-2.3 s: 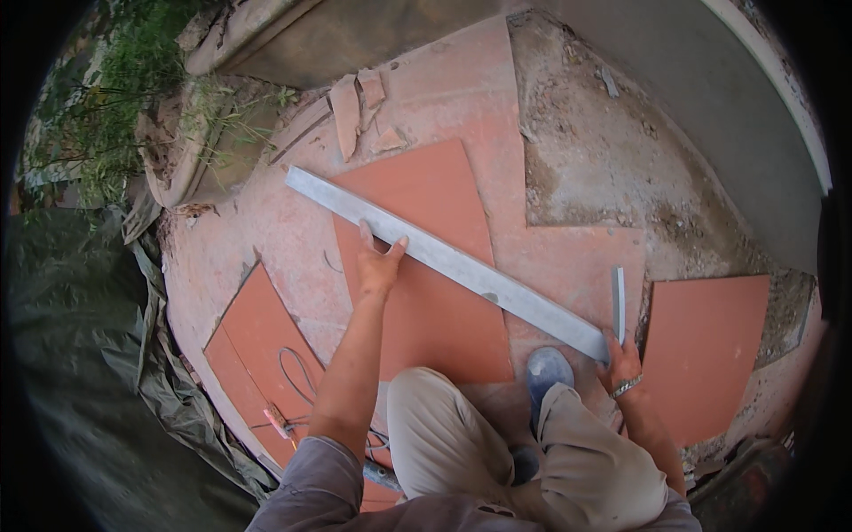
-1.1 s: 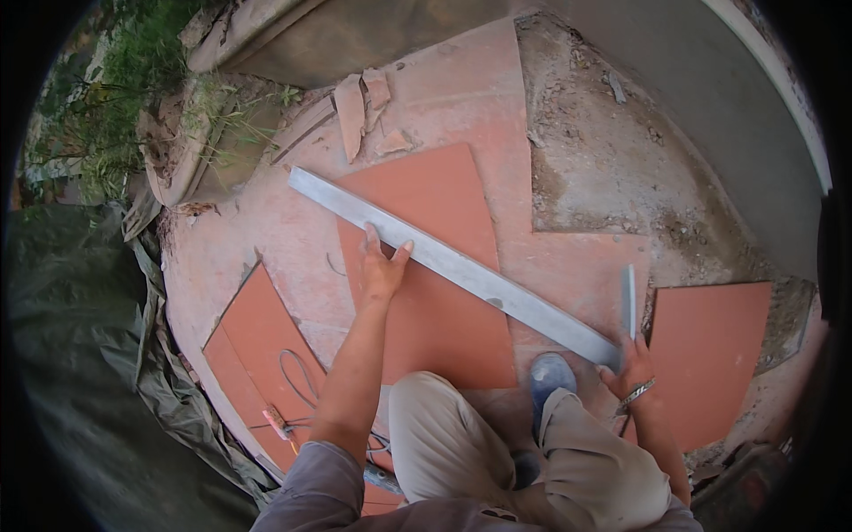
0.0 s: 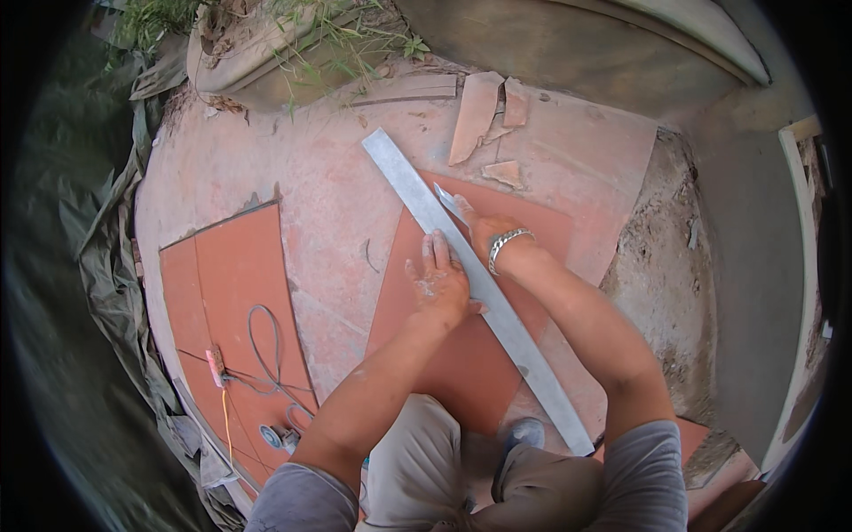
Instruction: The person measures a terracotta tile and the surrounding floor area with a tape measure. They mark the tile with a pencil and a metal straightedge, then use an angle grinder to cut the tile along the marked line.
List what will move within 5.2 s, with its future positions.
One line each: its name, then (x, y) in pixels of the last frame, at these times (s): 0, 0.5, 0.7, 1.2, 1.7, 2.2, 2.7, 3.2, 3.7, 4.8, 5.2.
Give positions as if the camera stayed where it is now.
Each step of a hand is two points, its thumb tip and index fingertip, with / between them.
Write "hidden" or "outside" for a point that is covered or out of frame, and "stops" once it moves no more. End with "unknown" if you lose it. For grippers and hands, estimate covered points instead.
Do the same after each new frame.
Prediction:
long aluminium straightedge: (477, 277) (478, 280) (481, 285) (482, 280) (481, 277) (489, 269) (478, 272) (358, 280) (256, 241) stops
short flat metal bar: (453, 206) (446, 203) (463, 222) (493, 235) (498, 265) (615, 440) (615, 477) (612, 510) (629, 480) (328, 407) (338, 399)
blue angle grinder: (284, 440) (284, 440) (284, 440) (284, 440) (284, 440) (284, 440) (284, 440) (284, 440) (284, 440) (284, 440) (299, 423)
left hand: (481, 311)/(444, 242) (481, 311)/(445, 244) (480, 312)/(446, 241) (482, 309)/(448, 242) (483, 311)/(450, 241) (492, 296)/(445, 240) (510, 322)/(473, 317) (295, 295)/(303, 293) (343, 400)/(344, 393) (344, 448)/(329, 435) (328, 437)/(307, 435)
right hand: (475, 224)/(463, 198) (465, 226)/(455, 197) (491, 250)/(479, 223) (523, 271)/(505, 230) (522, 281)/(501, 249) (610, 470)/(624, 445) (608, 494)/(619, 477) (616, 488)/(621, 475) (626, 482)/(628, 472) outside/(479, 522) outside

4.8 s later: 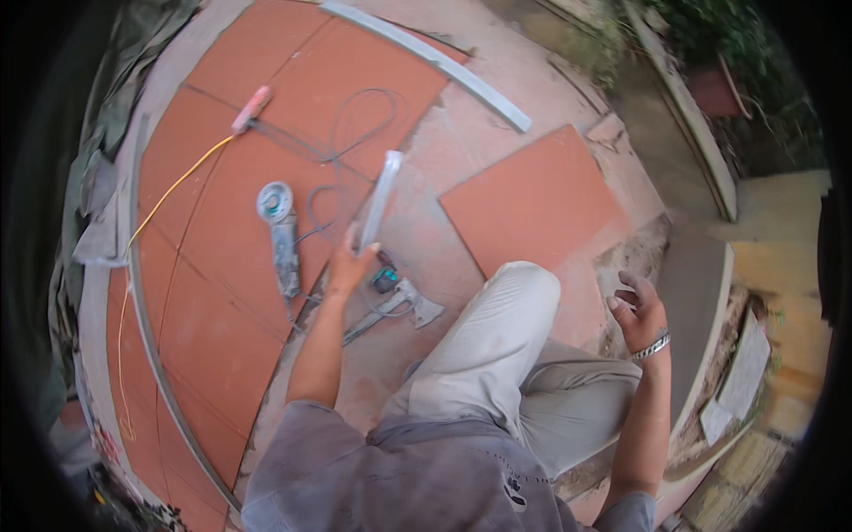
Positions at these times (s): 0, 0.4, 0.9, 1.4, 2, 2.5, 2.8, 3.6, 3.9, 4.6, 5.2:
short flat metal bar: (379, 202) (401, 195) stops
blue angle grinder: (282, 239) (276, 221) (274, 221) (415, 156) (551, 202) (292, 211) (284, 226) (299, 226) stops
narrow brownish tile strip: (580, 84) (580, 84) (580, 84) (580, 84) (580, 84) (580, 84) (580, 84) (580, 84) (580, 84) (577, 79) (633, 197)
left hand: (371, 247)/(353, 230) (294, 253)/(268, 241) (291, 239)/(284, 237) (410, 220)/(406, 184) (517, 257)/(501, 199) (318, 241)/(284, 235) (309, 256)/(277, 250) (463, 172)/(447, 150) (503, 188)/(473, 163) (507, 199)/(469, 164) (506, 194)/(485, 182)
right hand: (603, 304)/(614, 274) (617, 361)/(631, 343) (615, 387)/(626, 372) (568, 310)/(581, 277) (609, 347)/(624, 318) (624, 427)/(625, 427) (625, 415)/(631, 411) (596, 232)/(601, 223) (590, 147)/(593, 141) (586, 100)/(592, 98) (616, 249)/(612, 254)

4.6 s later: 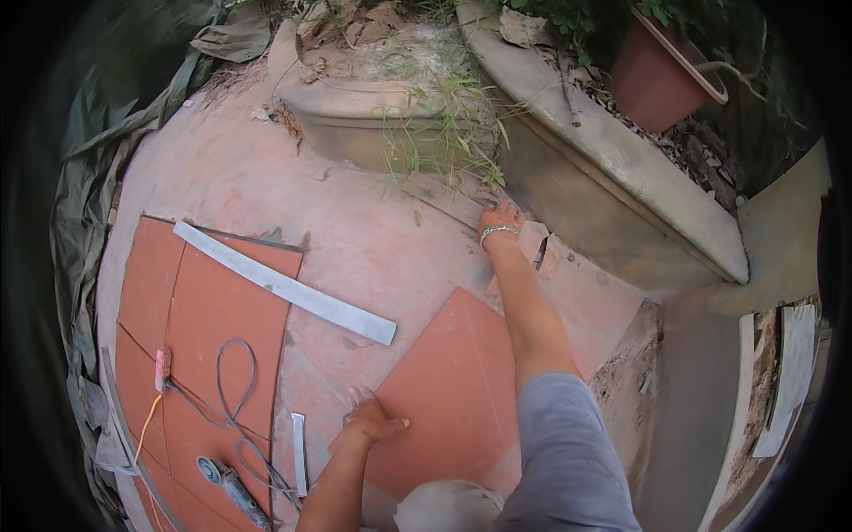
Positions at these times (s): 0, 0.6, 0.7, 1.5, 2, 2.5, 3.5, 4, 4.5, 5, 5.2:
square terracotta tile: (446, 396) (450, 408) (452, 410) (445, 417) (445, 418) (461, 442) (459, 453) (457, 426) (458, 412) (459, 429) (463, 433)
narrow brownish tile strip: (453, 206) (544, 438) (557, 483) (516, 526) outside outside hidden hidden hidden hidden hidden
left hand: (407, 427)/(359, 391) (408, 415)/(388, 398) (405, 412)/(388, 395) (352, 431)/(332, 408) (355, 434)/(331, 417) (351, 473)/(383, 469) (362, 482)/(394, 479) (380, 472)/(404, 475) (375, 473)/(375, 473) (355, 443)/(354, 442) (357, 433)/(356, 430)
right hand: (483, 222)/(493, 209) (557, 456)/(558, 451) (565, 491)/(565, 487) (495, 518)/(525, 507) (443, 496)/(455, 493) (479, 510)/(472, 511) (445, 489)/(455, 476) (456, 519)/(457, 513) (491, 488)/(495, 485) (440, 504)/(446, 505) (427, 507)/(435, 511)

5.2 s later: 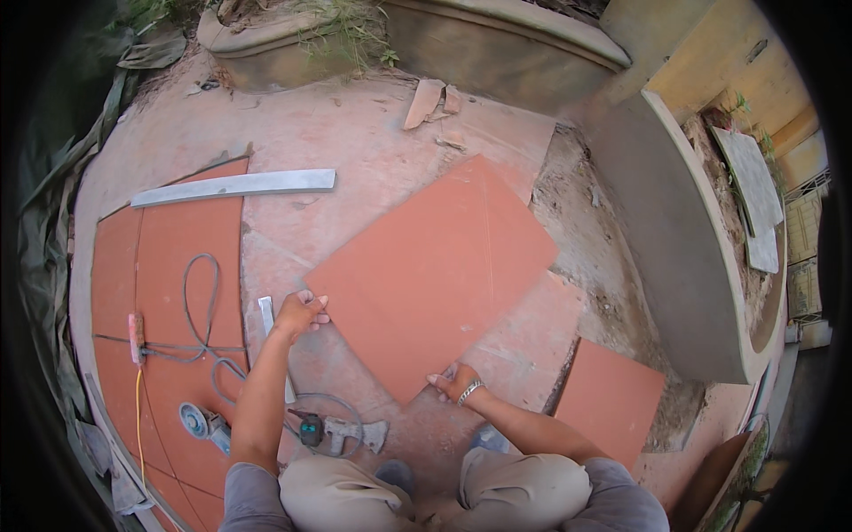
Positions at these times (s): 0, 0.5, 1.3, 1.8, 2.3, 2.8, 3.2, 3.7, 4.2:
blue angle grinder: (213, 428) (213, 428) (188, 327) (506, 254) (572, 253) (540, 240) (485, 194) (472, 189) (470, 189)
left hand: (325, 299)/(326, 303) (215, 421)/(206, 422) (205, 354)/(200, 315) (516, 271)/(522, 236) (529, 324)/(547, 270) (492, 325)/(502, 270) (450, 321)/(436, 248) (446, 323)/(432, 252) (447, 324)/(430, 253)
right hand: (429, 378)/(440, 385) (504, 361)/(510, 362) (375, 375)/(377, 321) (519, 350)/(492, 289) (566, 267)/(548, 261) (522, 273)/(533, 257) (492, 237)/(508, 202) (489, 231)/(496, 198) (486, 232)/(494, 199)

